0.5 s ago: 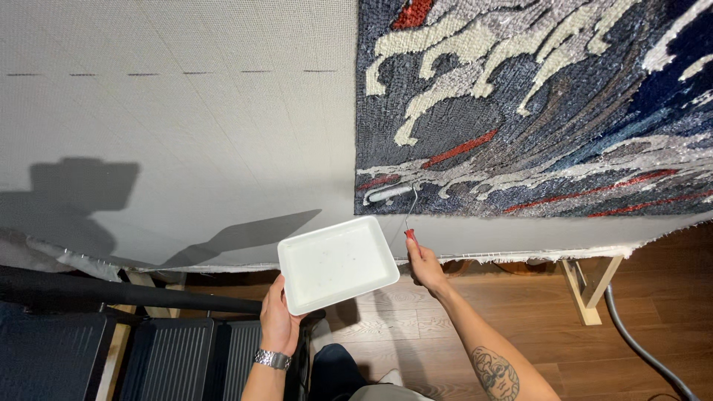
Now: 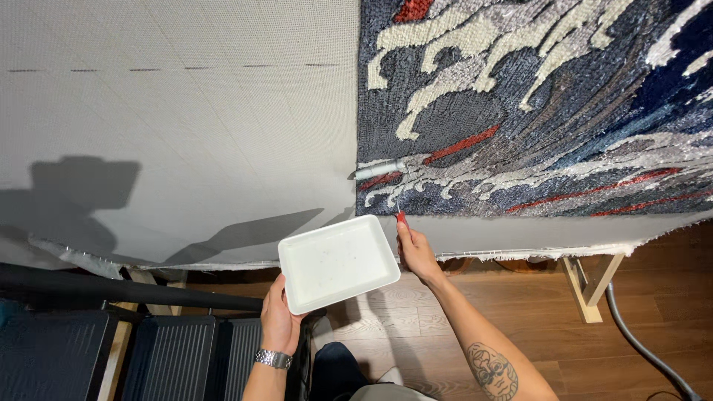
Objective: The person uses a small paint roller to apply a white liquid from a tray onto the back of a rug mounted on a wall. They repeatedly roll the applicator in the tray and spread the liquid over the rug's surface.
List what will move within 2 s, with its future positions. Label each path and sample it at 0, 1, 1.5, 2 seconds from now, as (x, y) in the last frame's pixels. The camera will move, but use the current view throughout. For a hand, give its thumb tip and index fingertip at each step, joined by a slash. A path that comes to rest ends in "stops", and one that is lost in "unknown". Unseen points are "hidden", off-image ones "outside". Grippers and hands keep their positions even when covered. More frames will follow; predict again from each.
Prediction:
small paint roller with red handle: (398, 187) (404, 202) (410, 226) (431, 189)
right hand: (400, 223)/(403, 246) (403, 232)/(408, 255) (412, 259)/(421, 281) (427, 222)/(424, 250)

